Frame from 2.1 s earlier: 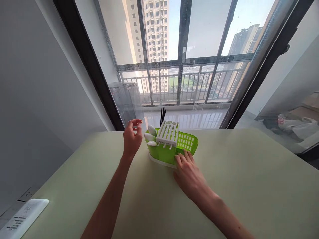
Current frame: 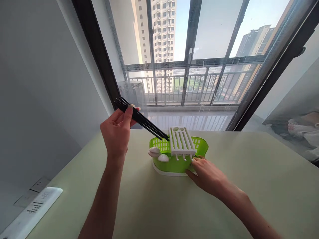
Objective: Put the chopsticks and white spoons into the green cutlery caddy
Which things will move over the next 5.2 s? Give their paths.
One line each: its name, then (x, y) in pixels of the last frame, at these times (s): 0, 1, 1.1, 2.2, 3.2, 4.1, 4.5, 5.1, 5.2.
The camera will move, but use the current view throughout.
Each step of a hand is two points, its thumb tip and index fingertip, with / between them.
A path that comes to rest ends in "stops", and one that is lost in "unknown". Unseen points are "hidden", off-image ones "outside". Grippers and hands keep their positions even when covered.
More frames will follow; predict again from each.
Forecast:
green cutlery caddy: (178, 155) (183, 152) (187, 154) stops
bunch of black chopsticks: (142, 120) (123, 165) (121, 170) (121, 172) stops
pair of white spoons: (154, 152) (154, 152) (154, 152) (154, 152) (156, 137) (135, 137) (138, 154) (137, 166) (136, 167)
white spoon: (163, 158) (163, 158) (163, 158) (163, 158) (158, 147) (131, 201) (129, 202) (136, 186) (134, 187)
right hand: (188, 169)/(189, 171) (196, 167)/(195, 167) (196, 166)/(195, 168) (196, 167)/(195, 167) (196, 167)/(193, 165) unknown

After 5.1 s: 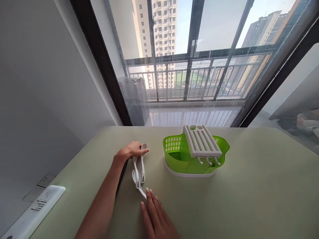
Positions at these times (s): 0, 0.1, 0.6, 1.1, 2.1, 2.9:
green cutlery caddy: (193, 155) (193, 155) (193, 155) (193, 155) (179, 144) (141, 130)
pair of white spoons: (140, 165) (138, 165) (138, 168) (137, 172) stops
white spoon: (139, 185) (136, 187) (131, 197) stops
left hand: (151, 152)/(140, 155) (149, 154)/(139, 157) (145, 154)/(137, 152) (165, 134)/(160, 139) (163, 145)/(154, 140) (128, 137)/(121, 124)
right hand: (136, 236)/(140, 204) (135, 235)/(138, 205) (145, 219)/(136, 201) (160, 205)/(153, 208) (158, 209)/(152, 211) (160, 212)/(153, 214)

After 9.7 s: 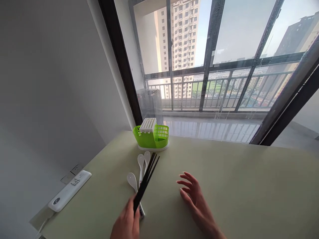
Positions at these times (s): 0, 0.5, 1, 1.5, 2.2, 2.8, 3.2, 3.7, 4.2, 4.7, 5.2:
green cutlery caddy: (151, 136) (151, 136) (151, 136) (151, 136) (151, 136) (151, 136) (151, 136) (151, 136) (151, 136) (152, 135) (190, 145)
bunch of black chopsticks: (144, 185) (173, 197) (176, 204) stops
pair of white spoons: (144, 165) (144, 165) (144, 165) (144, 165) (144, 165) (148, 163) (161, 166) (215, 189) (224, 211) (219, 219) (219, 226)
white spoon: (134, 186) (134, 186) (134, 186) (137, 189) (134, 179) (144, 163) (159, 166) (211, 188) (214, 212) (212, 218) (212, 224)
right hand: (184, 189)/(184, 174) (176, 195)/(174, 178) (174, 197)/(169, 186) (185, 188)/(181, 183) (184, 188)/(180, 184) (184, 188)/(180, 184) (185, 187)/(182, 181) (206, 187)/(205, 171) (209, 188)/(205, 175) (205, 202)/(195, 181) (203, 203)/(192, 187)

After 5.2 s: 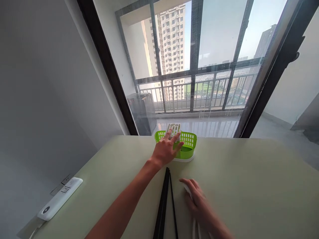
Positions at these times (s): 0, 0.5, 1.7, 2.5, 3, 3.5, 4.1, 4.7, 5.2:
green cutlery caddy: (176, 144) (183, 149) stops
pair of black chopsticks: hidden hidden hidden hidden hidden (172, 200) (172, 198) (153, 162) (152, 165)
left hand: (183, 144)/(181, 133) (175, 149)/(176, 139) (144, 163)/(148, 167) (146, 167)/(148, 174) (146, 167)/(148, 174) (146, 169)/(148, 175) (147, 170)/(149, 177) (149, 174)/(154, 171) (152, 176)/(154, 175)

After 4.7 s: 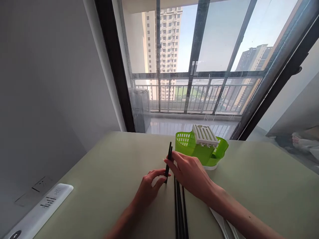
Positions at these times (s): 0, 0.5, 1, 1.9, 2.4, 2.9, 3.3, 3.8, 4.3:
pair of black chopsticks: (168, 162) (170, 165) (195, 120) (188, 131) stops
pair of black chopsticks: hidden hidden hidden hidden (184, 203) (180, 180) (176, 160) (172, 168) (173, 168)
left hand: (165, 176)/(169, 173) (168, 178)/(169, 177) (149, 163)/(156, 169) (151, 164)/(159, 171) (154, 165)/(160, 173) (155, 166)/(161, 174) (161, 170)/(166, 176) (170, 183)/(171, 182) (170, 184)/(171, 182)
right hand: (167, 159)/(169, 164) (173, 146)/(177, 153) (199, 102)/(202, 110) (181, 167)/(180, 168) (185, 201)/(187, 199) unknown

